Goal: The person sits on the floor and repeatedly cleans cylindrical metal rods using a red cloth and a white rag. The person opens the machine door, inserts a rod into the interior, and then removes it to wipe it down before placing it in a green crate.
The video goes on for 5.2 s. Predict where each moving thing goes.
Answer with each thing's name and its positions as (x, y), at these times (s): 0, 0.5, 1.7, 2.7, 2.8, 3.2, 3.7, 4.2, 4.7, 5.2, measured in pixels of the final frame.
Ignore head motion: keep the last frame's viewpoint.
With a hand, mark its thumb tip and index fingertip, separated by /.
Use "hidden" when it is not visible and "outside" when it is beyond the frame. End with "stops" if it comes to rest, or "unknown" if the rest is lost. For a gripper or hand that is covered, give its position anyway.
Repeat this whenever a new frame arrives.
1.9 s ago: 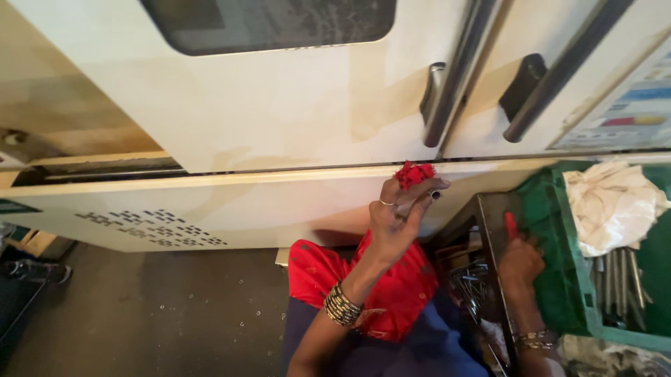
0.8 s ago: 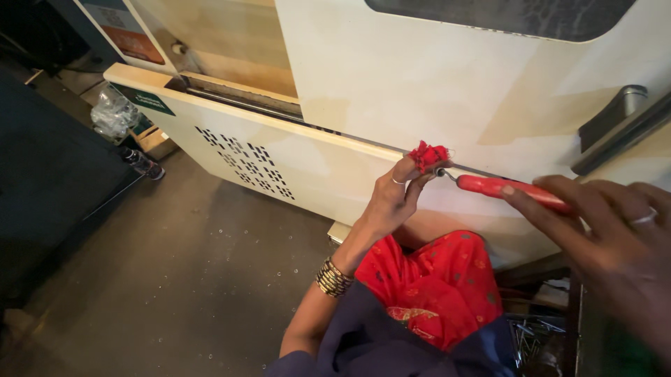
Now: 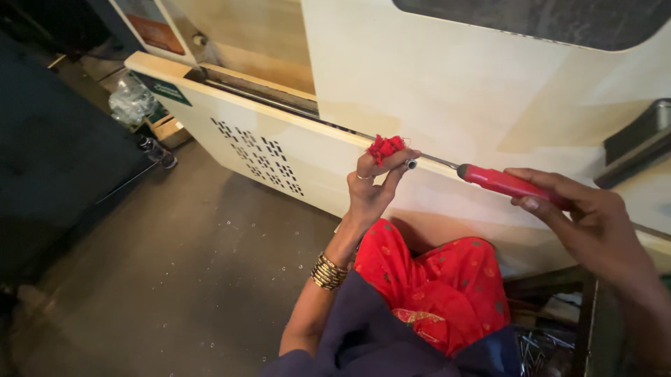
red-handled deburring tool: (505, 184) (460, 181) (435, 177) (448, 172) (444, 172) (433, 175) (455, 190) (521, 203) (648, 312) outside
short metal tube: (409, 163) (403, 160) (374, 144) (376, 154) (376, 154) (368, 140) (370, 157) (370, 157) (524, 232) (560, 309)
left hand: (405, 162)/(385, 151) (398, 159)/(385, 146) (379, 157)/(380, 151) (374, 154)/(373, 143) (373, 155)/(375, 142) (384, 164)/(391, 159) (365, 157)/(362, 148) (372, 155)/(342, 139) (520, 233)/(504, 202) (558, 313)/(554, 277)
right hand: (525, 207)/(515, 177) (484, 201)/(470, 173) (467, 194)/(443, 169) (477, 187)/(459, 164) (483, 188)/(453, 166) (467, 192)/(435, 169) (477, 197)/(460, 181) (542, 220)/(532, 204) (643, 343)/(661, 333) (622, 347)/(662, 334)

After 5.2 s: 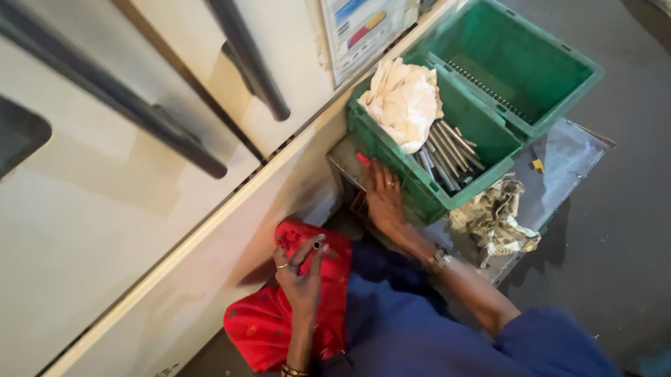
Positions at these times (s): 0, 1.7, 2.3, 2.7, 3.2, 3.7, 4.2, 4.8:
red-handled deburring tool: (364, 159) (361, 201) stops
short metal tube: hidden hidden hidden hidden hidden hidden (408, 155) (424, 146)
right hand: (371, 195)/(366, 171) (434, 104)/(431, 92) (437, 103)/(433, 97) (439, 104)/(434, 91) (443, 124)/(442, 111) (434, 158)/(436, 152) (415, 158)/(412, 143) (444, 137)/(427, 134)

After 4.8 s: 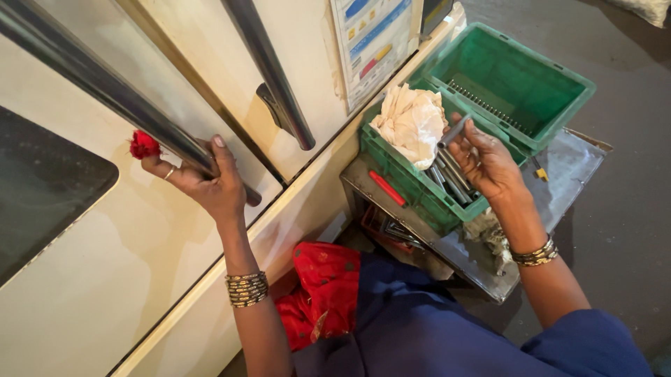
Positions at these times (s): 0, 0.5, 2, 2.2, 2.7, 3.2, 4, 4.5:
short metal tube: (454, 131) hidden (475, 127) (451, 114) (408, 132) (413, 141) stops
left hand: (217, 140)/(151, 144) (218, 139)/(146, 149) (221, 138)/(153, 143) (216, 141)/(150, 145) (217, 141)/(153, 144) (221, 139)/(161, 137) stops
right hand: (473, 121)/(456, 120) (444, 155)/(451, 149) (462, 126)/(479, 110) (436, 122)/(447, 108) (406, 144)/(409, 133) (404, 141)/(418, 108) (407, 156)/(414, 122) (414, 134)/(421, 118)

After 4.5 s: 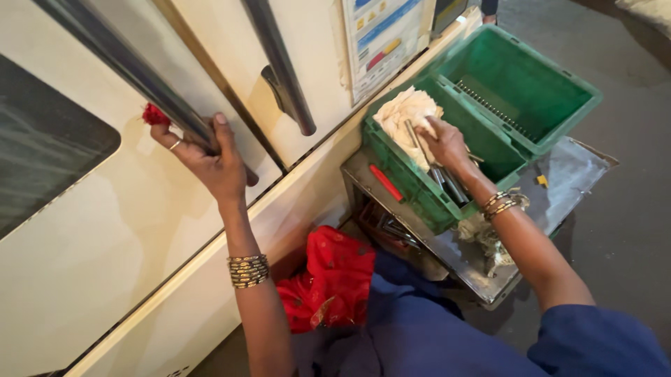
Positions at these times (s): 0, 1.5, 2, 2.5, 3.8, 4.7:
short metal tube: (413, 136) (478, 100) (455, 104) (422, 130) (462, 112) (456, 113)
left hand: (219, 116)/(164, 112) (222, 114)/(172, 110) (223, 114)/(178, 107) (211, 100)/(217, 77) (207, 97)/(239, 95) (211, 91)/(238, 103)
right hand: (416, 130)/(425, 115) (495, 97)/(484, 91) (456, 106)/(460, 94) (416, 131)/(415, 131) (454, 106)/(450, 103) (448, 107)/(447, 105)

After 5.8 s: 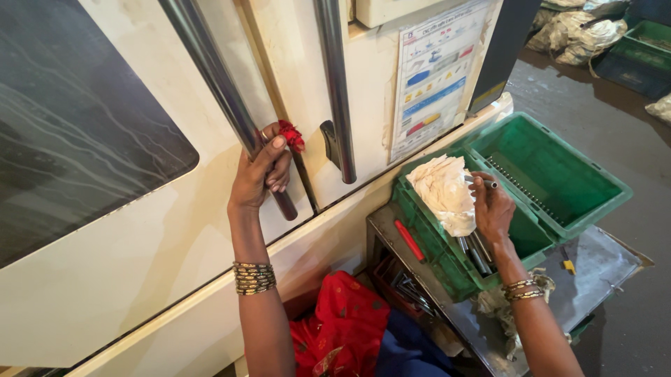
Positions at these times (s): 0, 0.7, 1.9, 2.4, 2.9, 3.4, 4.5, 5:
short metal tube: (485, 183) (486, 186) (448, 207) (448, 207) (448, 207) (448, 207) hidden hidden
sliding machine door with window: (142, 204) (142, 204) (142, 204) (142, 204) (142, 202) (107, 221) outside outside
left hand: (279, 135)/(295, 149) (276, 135)/(286, 141) (284, 134)/(291, 147) (285, 133)/(294, 148) (286, 133)/(296, 151) (246, 146)/(255, 170) (24, 227)/(50, 245) (17, 238)/(37, 251)
right hand: (477, 178)/(475, 174) (492, 177)/(481, 186) (470, 183)/(475, 190) (471, 182)/(472, 189) (482, 181)/(478, 193) (482, 178)/(477, 192) (226, 196)/(222, 198) (124, 69)/(129, 83)

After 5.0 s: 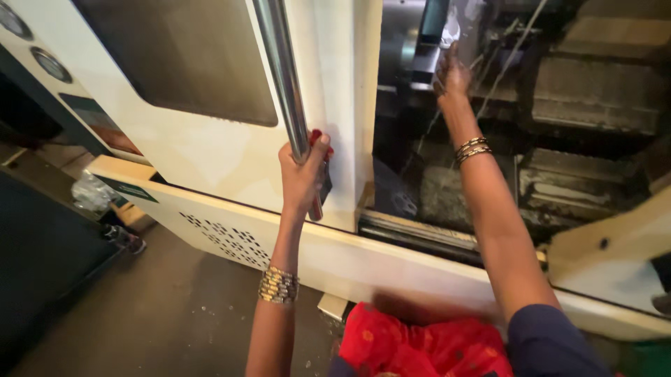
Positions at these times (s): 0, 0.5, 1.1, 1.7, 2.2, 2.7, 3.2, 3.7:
right hand: (453, 43)/(444, 56) (451, 41)/(444, 49) (445, 41)/(442, 50) (457, 40)/(455, 48) (460, 36)/(453, 49) (468, 34)/(456, 46) (468, 40)/(460, 46) (463, 37)/(456, 47)

